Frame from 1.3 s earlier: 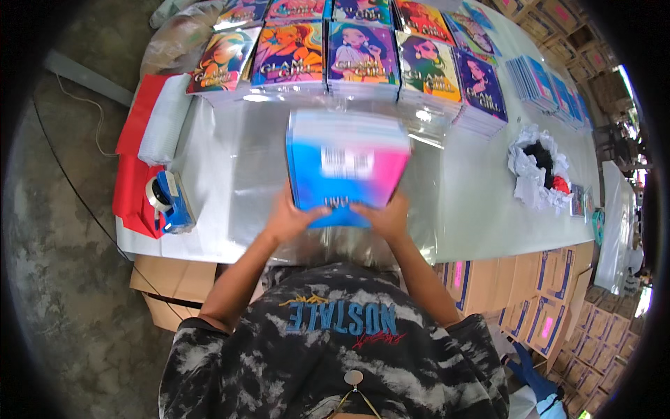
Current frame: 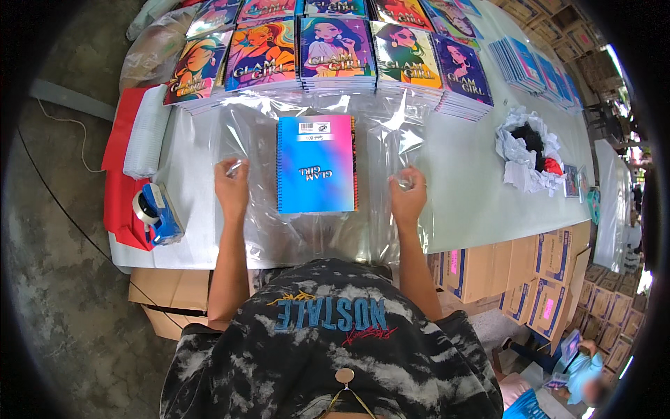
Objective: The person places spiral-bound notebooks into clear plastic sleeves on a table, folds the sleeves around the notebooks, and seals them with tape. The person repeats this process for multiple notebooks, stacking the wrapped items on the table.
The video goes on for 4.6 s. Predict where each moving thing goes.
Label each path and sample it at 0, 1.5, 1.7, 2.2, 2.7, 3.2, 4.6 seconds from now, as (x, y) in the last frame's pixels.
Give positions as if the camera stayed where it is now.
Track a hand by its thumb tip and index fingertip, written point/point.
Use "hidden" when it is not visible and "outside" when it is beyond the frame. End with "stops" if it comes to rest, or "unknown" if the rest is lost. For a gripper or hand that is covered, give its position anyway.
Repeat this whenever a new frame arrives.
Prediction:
stack of spiral notebooks: (316, 164) (316, 164) (321, 167) (318, 178) (316, 176) (323, 177) (325, 171)
left hand: (246, 162)/(225, 157) (270, 176)/(267, 181) (305, 173)/(301, 177) (288, 124)/(279, 113) (275, 74)/(271, 79) (316, 169)/(306, 137) (171, 214)/(177, 207)
right hand: (392, 179)/(414, 166) (383, 166)/(389, 172) (344, 165)/(344, 170) (304, 182)/(313, 181) (306, 182)/(313, 181) (305, 177)/(309, 177) (316, 187)/(310, 135)

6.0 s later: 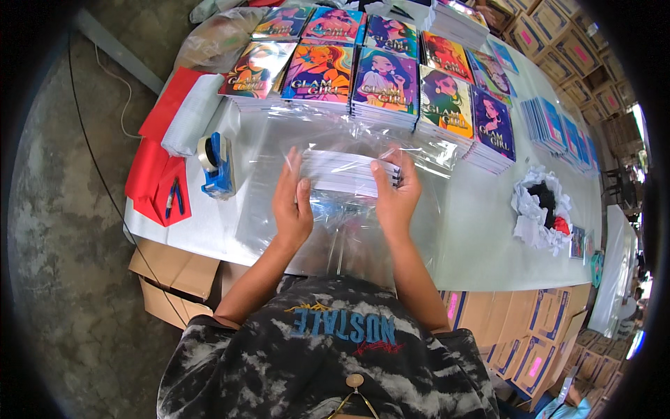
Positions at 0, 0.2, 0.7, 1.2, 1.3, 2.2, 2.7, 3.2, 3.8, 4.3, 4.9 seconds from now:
stack of spiral notebooks: (348, 180) (348, 180) (345, 178) (342, 180) (341, 182) (350, 177) (335, 182) (327, 178) (336, 178) (344, 172) (340, 171)
clear plastic wrapping sheet: (348, 189) (348, 188) (345, 178) (342, 184) (341, 185) (348, 186) (337, 189) (327, 184) (337, 184) (344, 177) (347, 170)
left hand: (311, 180)/(298, 155) (343, 202)/(338, 175) (342, 133)/(349, 132) (335, 207)/(348, 199) (330, 222)/(343, 216) (207, 168)/(220, 173) (333, 210)/(330, 226) (311, 191)/(302, 165) (218, 142)/(237, 110) (342, 190)/(343, 168) (284, 51)/(294, 50)
right hand: (373, 166)/(391, 146) (374, 169)/(402, 147) (350, 196)/(345, 175) (354, 195)/(350, 185) (352, 198)/(348, 193) (357, 190)/(359, 196) (341, 204)/(353, 139) (363, 209)/(387, 159) (366, 245)/(368, 223) (372, 158)/(389, 133) (344, 193)/(341, 169)

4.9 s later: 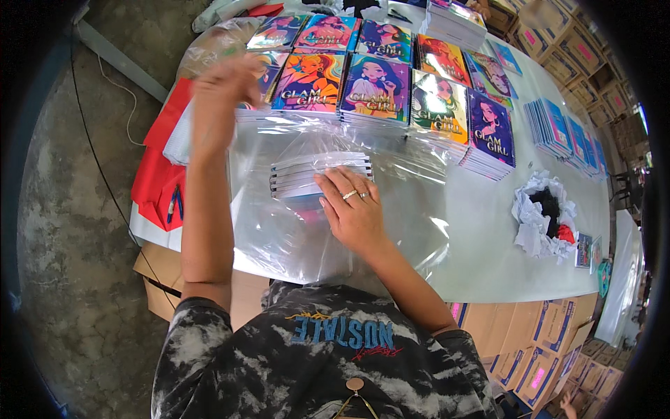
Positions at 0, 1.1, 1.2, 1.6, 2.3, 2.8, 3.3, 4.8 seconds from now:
stack of spiral notebooks: (320, 180) (326, 184) (330, 180) (321, 182) (364, 228) (474, 265) (492, 251) (420, 263)
clear plastic wrapping sheet: (320, 180) (325, 191) (329, 188) (322, 189) (364, 228) (474, 265) (492, 251) (420, 263)
clear plastic wrapping sheet: (319, 220) (319, 220) (319, 220) (319, 220) (319, 220) (411, 223) (390, 220) (357, 220)
left hand: (250, 69)/(261, 67) (203, 187)/(213, 189) (201, 206)/(211, 207) (317, 195)/(321, 221) (329, 219)/(339, 220) (396, 225)/(399, 196) (360, 188)/(371, 183) (333, 225)/(345, 218)
right hand: (325, 202)/(319, 179) (336, 192)/(341, 201) (340, 190)/(345, 200) (334, 191)/(338, 197) (384, 268)/(375, 251) (473, 305)/(481, 297) (508, 280)/(524, 268) (444, 301)/(466, 273)

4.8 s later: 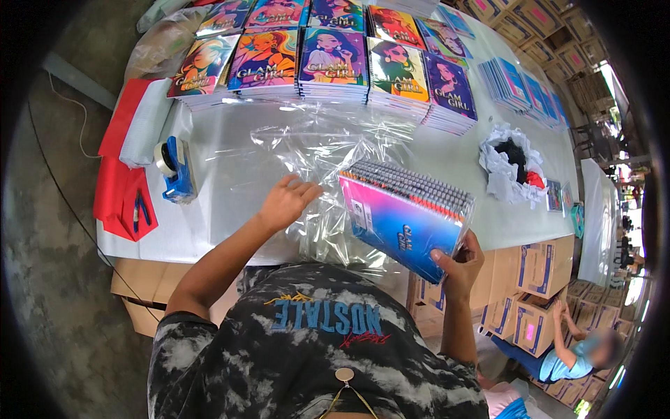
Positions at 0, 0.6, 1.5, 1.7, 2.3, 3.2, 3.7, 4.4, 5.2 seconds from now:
stack of spiral notebooks: (404, 218) (383, 217) (418, 222) (416, 224) (483, 207) stops
clear plastic wrapping sheet: (404, 218) (383, 217) (418, 222) (416, 224) (483, 207) stops
clear plastic wrapping sheet: (330, 189) (332, 197) (327, 177) (327, 177) (327, 177) (307, 185) (311, 186) (320, 187) (310, 187)
left hand: (306, 198)/(317, 189) (322, 204)/(328, 196) (374, 183)/(385, 190) (368, 185)/(373, 190) (266, 196)/(262, 189) (225, 178)/(210, 181) (220, 169)/(193, 160) (298, 203)/(277, 175) (301, 97)/(304, 81)
right hand: (436, 251)/(450, 222) (412, 265)/(433, 226) (469, 262)/(459, 236) (462, 260)/(451, 238) (473, 240)/(486, 224) (383, 190)/(406, 173) (362, 186)/(375, 164) (371, 191)/(383, 170) (452, 122)/(460, 110)

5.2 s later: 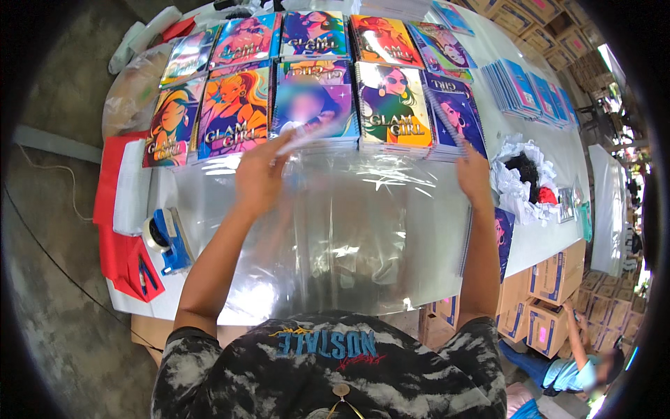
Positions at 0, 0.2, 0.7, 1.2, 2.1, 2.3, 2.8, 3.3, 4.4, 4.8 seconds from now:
dark purple Glam Girl notebook: (448, 120) (455, 139) (337, 225) stops
violet Glam Girl notebook: (312, 117) (203, 142) (291, 238) (291, 238) (291, 238) (291, 238) hidden hidden hidden hidden
yellow and green Glam Girl notebook: (394, 105) (394, 105) (394, 105) (366, 72) (309, 179) stops
orange Glam Girl notebook: (234, 111) (234, 111) (234, 111) (167, 164) (292, 209) (292, 209) (292, 209) (292, 209) (292, 209) hidden
orange and teal Glam Girl notebook: (173, 124) (173, 124) (173, 124) (170, 126) (166, 131) (188, 111) (298, 246) stops
purple and rainbow Glam Girl notebook: (189, 56) (189, 56) (189, 56) (189, 56) (189, 56) (189, 55) (189, 52) (202, 14) (152, 99) (273, 215)
pink and blue Glam Girl notebook: (246, 40) (246, 40) (246, 40) (246, 40) (246, 40) (246, 40) (246, 40) (246, 40) (277, 201) (296, 267)
blue and teal Glam Girl notebook: (314, 35) (314, 35) (314, 35) (314, 35) (314, 35) (314, 35) (314, 35) (313, 8) (389, 34) (383, 38)
left hand: (279, 157)/(279, 137) (223, 226)/(221, 206) (273, 227)/(259, 196) (173, 228)/(176, 217) (180, 164)/(169, 150) (160, 184)/(163, 174) (195, 75)/(189, 57) (187, 6)/(182, 16) (123, 79)/(133, 65) (261, 243)/(255, 247)
right hand: (456, 156)/(464, 138) (457, 198)/(455, 187) (374, 161)/(394, 134) (383, 129)/(378, 108) (321, 258)/(315, 234) (327, 248)/(326, 222) (343, 53)/(348, 49) (332, 2)/(329, 4) (365, 46)/(356, 12) (369, 37)/(373, 17)

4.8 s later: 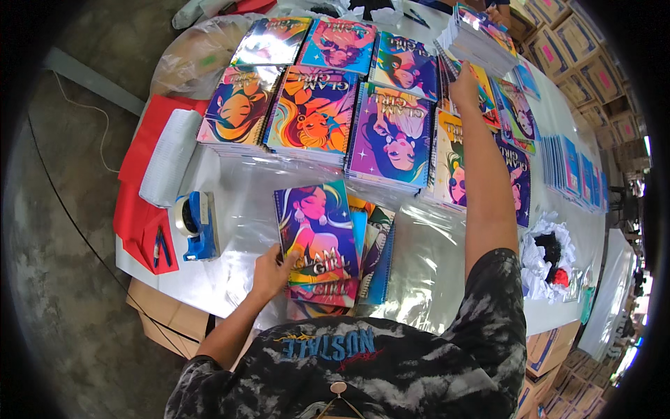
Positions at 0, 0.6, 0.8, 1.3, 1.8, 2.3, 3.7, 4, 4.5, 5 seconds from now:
purple and rainbow Glam Girl notebook: (316, 230) (252, 257) (328, 266) (334, 271) (334, 271) hidden hidden hidden hidden hidden
pink and blue Glam Girl notebook: (325, 288) (328, 235) (329, 217) (334, 218) hidden hidden hidden hidden hidden hidden
blue and teal Glam Girl notebook: (471, 89) (331, 267) (308, 217) (308, 217) hidden hidden hidden hidden hidden hidden
red and orange Glam Girl notebook: (473, 91) (473, 91) (473, 91) (394, 78) (330, 263) (330, 267) hidden hidden hidden hidden
green and lilac Glam Girl notebook: (517, 111) (517, 111) (517, 111) (517, 111) (516, 113) (527, 106) (332, 334) (338, 329) (341, 301) (332, 255)
left hand: (296, 255)/(288, 255) (223, 270)/(228, 253) (305, 284)/(285, 291) (237, 268)/(215, 250) (345, 289)/(342, 254) (334, 280)/(327, 250) (302, 333)/(282, 261) (306, 338)/(295, 265) (313, 297)/(314, 273) (304, 259)/(304, 263)
right hand: (455, 81)/(464, 62) (366, 252)/(349, 247) (428, 130)/(426, 116) (453, 135)/(445, 116) (525, 129)/(538, 131) (532, 132)/(540, 127) (359, 350)/(408, 281) (357, 339)/(392, 277) (348, 297)/(365, 274) (342, 271)/(355, 281)

